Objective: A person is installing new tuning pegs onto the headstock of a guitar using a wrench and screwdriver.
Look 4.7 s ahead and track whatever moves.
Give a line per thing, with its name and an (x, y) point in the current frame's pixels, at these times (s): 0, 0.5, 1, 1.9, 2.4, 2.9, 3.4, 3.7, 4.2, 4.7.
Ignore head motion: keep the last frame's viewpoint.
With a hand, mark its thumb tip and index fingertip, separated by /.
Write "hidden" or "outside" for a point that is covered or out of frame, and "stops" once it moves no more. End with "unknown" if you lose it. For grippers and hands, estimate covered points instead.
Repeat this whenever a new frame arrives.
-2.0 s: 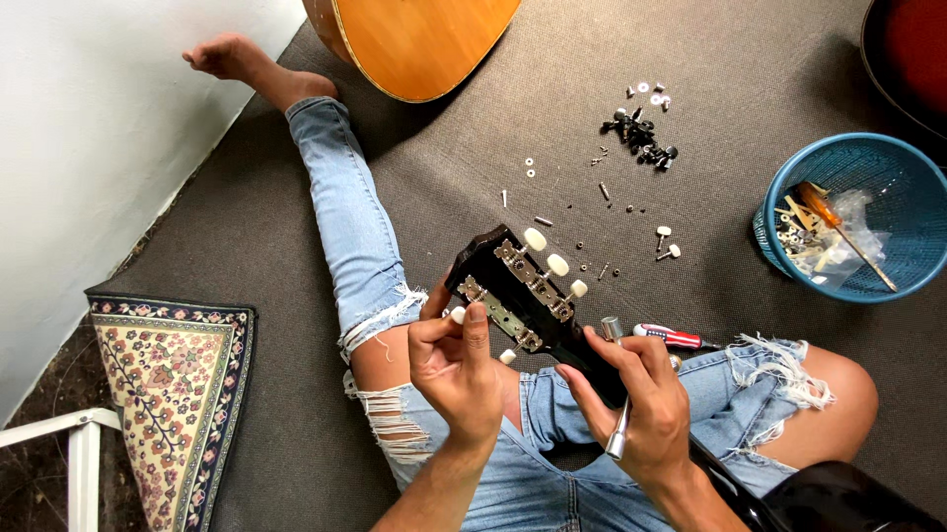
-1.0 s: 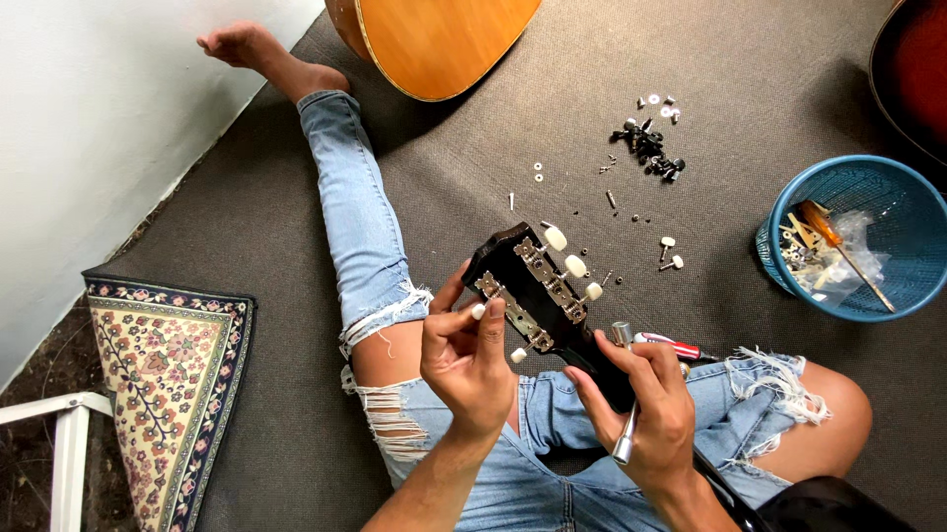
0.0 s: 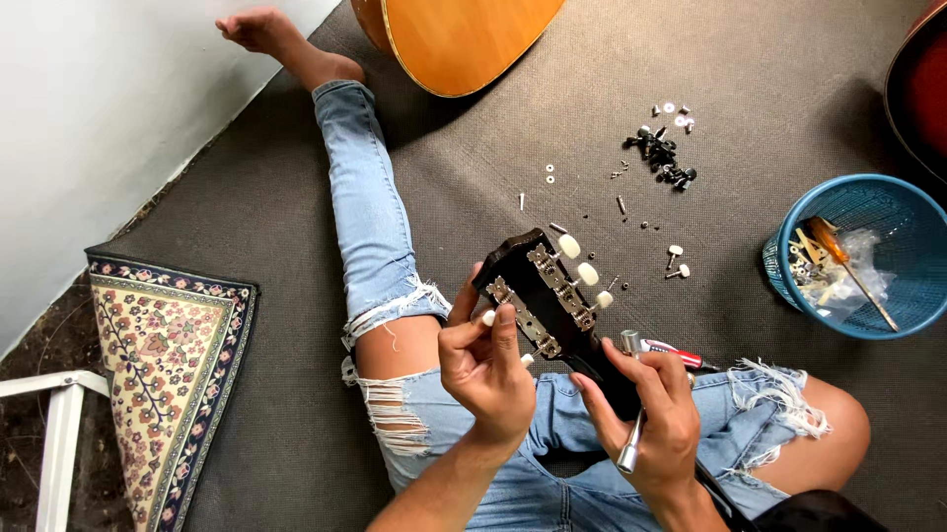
black guitar: (577, 340) (577, 342) (575, 342) (569, 335) (574, 316) stops
silver L-shaped socket wrench: (642, 402) (643, 403) (643, 405) (649, 358) (606, 317) (601, 323) stops
left hand: (505, 317)/(493, 334) (508, 321)/(490, 333) (508, 320)/(487, 328) (506, 319)/(489, 331) (505, 319)/(489, 333) (498, 332)/(490, 333) (493, 332)/(487, 336) (490, 332)/(484, 336) stops
right hand: (578, 381)/(612, 343) (579, 382)/(612, 344) (579, 384)/(613, 344) (586, 324)/(622, 284) (528, 306)/(579, 236) (525, 301)/(578, 242) stops

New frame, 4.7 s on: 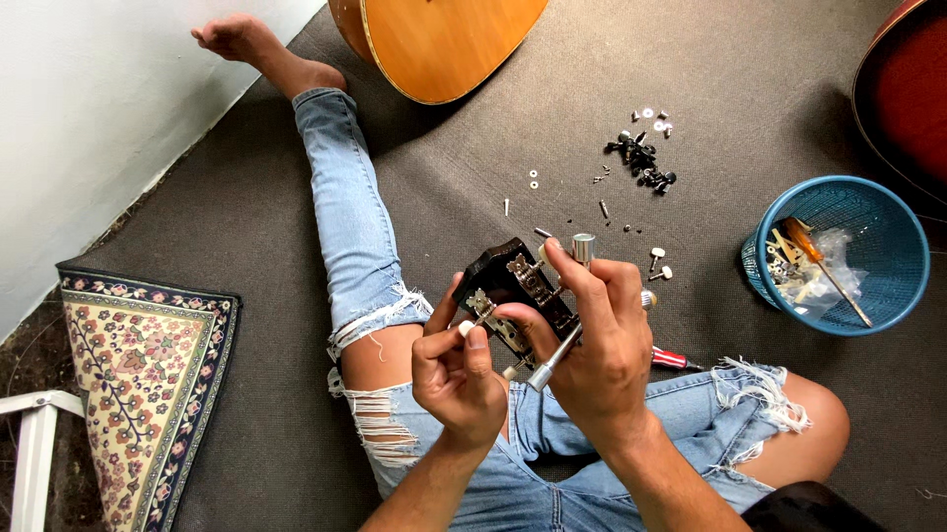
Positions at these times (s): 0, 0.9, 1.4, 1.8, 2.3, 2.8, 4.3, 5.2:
black guitar: (555, 315) (555, 316) (555, 311) (555, 326) (570, 358) (565, 358) (555, 374) (562, 371)
silver L-shaped socket wrench: (579, 327) (578, 328) (577, 326) (583, 335) (652, 399) (649, 427) stops
left hand: (473, 333)/(466, 339) (467, 330)/(460, 338) (478, 326)/(460, 320) (479, 326)/(447, 298) (470, 326)/(446, 309) (478, 326)/(456, 318) (472, 343)/(472, 335) (443, 340)/(440, 301)
right hand: (503, 306)/(555, 245) (505, 311)/(557, 246) (507, 302)/(560, 241) (522, 311)/(555, 259) (596, 384)/(617, 339) (592, 422)/(615, 378) (588, 429)/(612, 385) (588, 427)/(605, 387)

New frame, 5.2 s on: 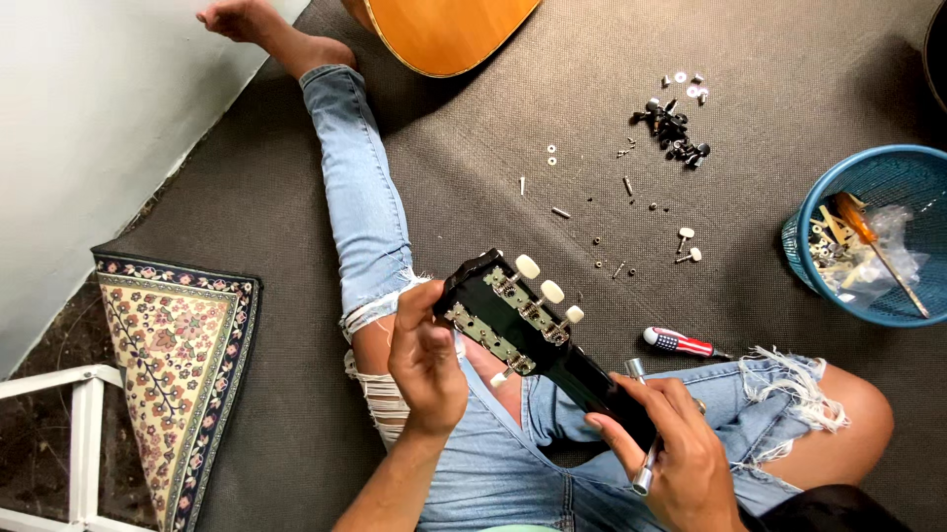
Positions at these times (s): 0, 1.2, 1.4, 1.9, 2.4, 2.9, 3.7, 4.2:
black guitar: (565, 364) (517, 331) (517, 330) (512, 326) (519, 320) (521, 320) (528, 333) (529, 338)
silver L-shaped socket wrench: (657, 429) (556, 309) (555, 301) (557, 291) (558, 281) (560, 283) (564, 298) (567, 298)
left hand: (437, 332)/(437, 290) (411, 215)/(472, 263) (418, 219)/(473, 253) (428, 220)/(470, 258) (422, 204)/(461, 251) (429, 219)/(460, 261) (424, 240)/(465, 277) (432, 250)/(470, 278)
right hand: (594, 420)/(614, 379) (518, 304)/(501, 283) (514, 295)/(524, 290) (497, 310)/(533, 292) (496, 315)/(521, 289) (488, 327)/(523, 274) (492, 330)/(524, 288) (498, 333)/(529, 292)

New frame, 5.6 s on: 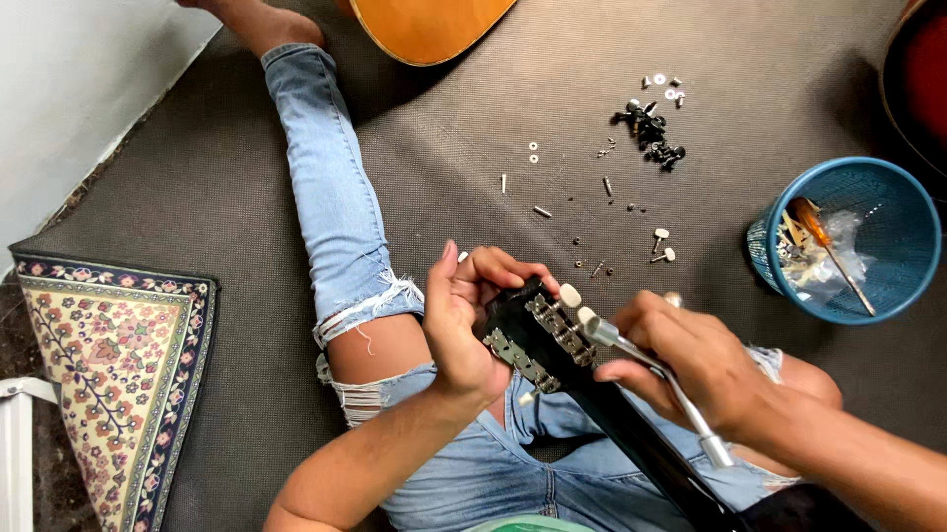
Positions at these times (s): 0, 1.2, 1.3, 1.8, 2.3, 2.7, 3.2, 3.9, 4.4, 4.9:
black guitar: (577, 380) (632, 327) (631, 326) (632, 335) (634, 336) (629, 338) (625, 333) (626, 335) (639, 341) (640, 344)
silver L-shaped socket wrench: (667, 377) (690, 374) (689, 370) (686, 374) (689, 378) (687, 380) (684, 378) (684, 381) (685, 376) (669, 361)
white-knobbed tuning peg: hidden (536, 343) (536, 343) (536, 343) (539, 336) (539, 295) (569, 284) (573, 284) (579, 286) (573, 300)
left hand: (456, 248)/(509, 292) (515, 320)/(522, 295) (514, 310)/(520, 283) (516, 308)/(513, 303) (542, 346)/(533, 334) (539, 311)/(530, 288) (562, 294)/(559, 273) (569, 293)/(559, 279) (579, 294)/(567, 284) (596, 294)/(566, 282)
right hand: (605, 377)/(640, 355) (638, 355)/(681, 377) (635, 351)/(679, 372) (634, 355)/(677, 376) (636, 359)/(679, 381) (633, 361)/(676, 382) (633, 358)/(674, 381) (631, 360)/(673, 381) (634, 350)/(680, 372) (610, 335)/(665, 359)

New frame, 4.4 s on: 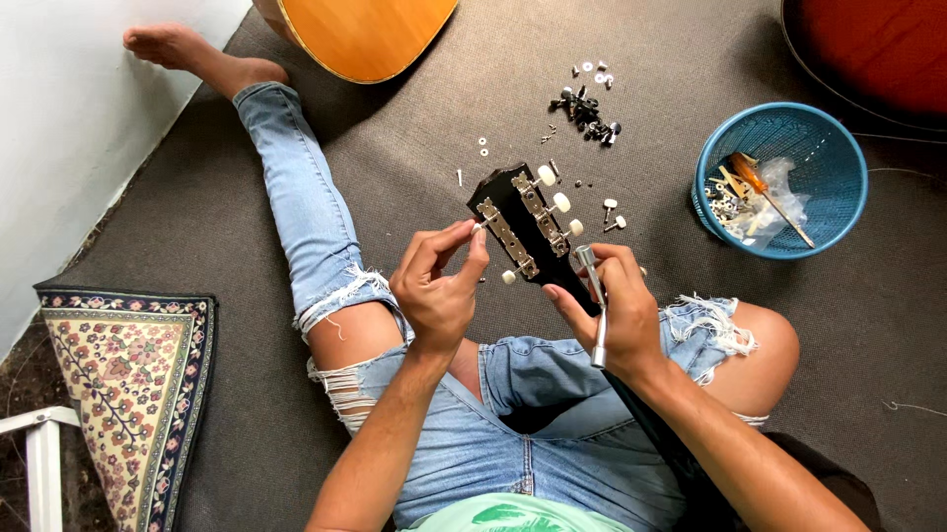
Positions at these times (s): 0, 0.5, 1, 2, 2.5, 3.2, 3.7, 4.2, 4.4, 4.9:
black guitar: (558, 278) (552, 276) (553, 277) (546, 287) (553, 300) (546, 312) (544, 318) (537, 320) stops
silver L-shaped socket wrench: (601, 303) (578, 288) (577, 292) (579, 301) (629, 364) (617, 384) (609, 392) (600, 395) stops
white-knobbed tuning peg: (479, 225) (473, 236) (472, 238) (457, 251) (454, 263) (435, 269) (429, 274) (422, 280) stops
left hand: (484, 234)/(469, 225) (496, 231)/(466, 222) (494, 235)/(476, 198) (475, 247)/(453, 210) (478, 256)/(452, 218) (448, 272)/(429, 241) (441, 276)/(420, 244) (431, 280)/(410, 250) stops
right hand: (553, 286)/(597, 301) (524, 272)/(575, 287) (523, 276)/(573, 291) (528, 296)/(565, 288) (580, 356)/(615, 355) (565, 360)/(613, 371) (559, 362)/(604, 372) (554, 364)/(598, 376) stops

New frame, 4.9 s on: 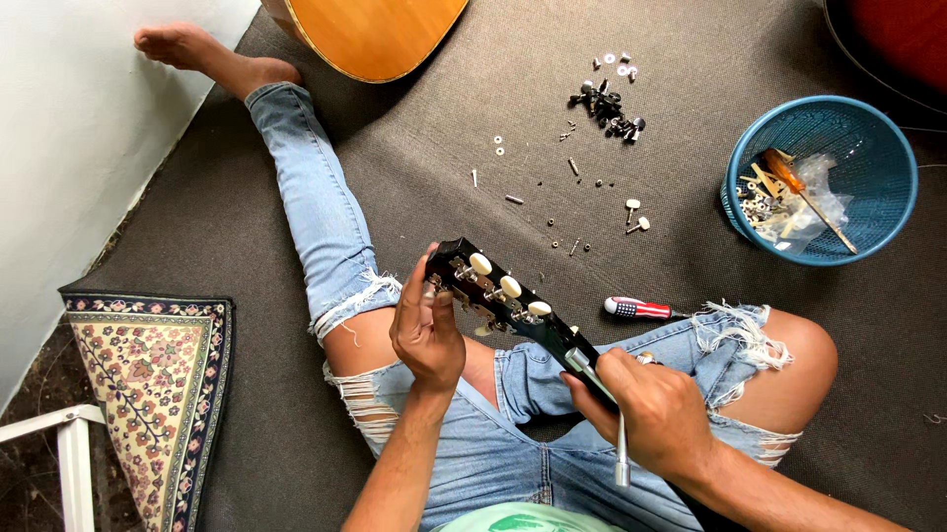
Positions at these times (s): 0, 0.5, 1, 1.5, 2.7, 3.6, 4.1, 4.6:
black guitar: (553, 332) (548, 306) (554, 304) (517, 276) (512, 264) (518, 255) (513, 262) (507, 263)
silver L-shaped socket wrench: (618, 411) (617, 357) (625, 352) (541, 324) (536, 324) (538, 319) (521, 330) (522, 331)
white-knobbed tuning peg: (431, 293) (450, 273) (460, 270) (455, 282) (458, 282) (462, 276) (451, 284) (451, 286)
left hand: (442, 295)/(423, 260) (469, 264)/(438, 236) (479, 268)/(452, 232) (482, 275)/(450, 239) (479, 276)/(450, 239) (480, 269)/(457, 228) (469, 271)/(452, 232) (442, 268)/(446, 228)
right hand: (571, 378)/(615, 390) (571, 351)/(611, 349) (583, 317)/(611, 333) (501, 289)/(538, 309) (495, 288)/(533, 313) (503, 274)/(532, 292) (482, 278)/(514, 301) (481, 282)/(513, 307)

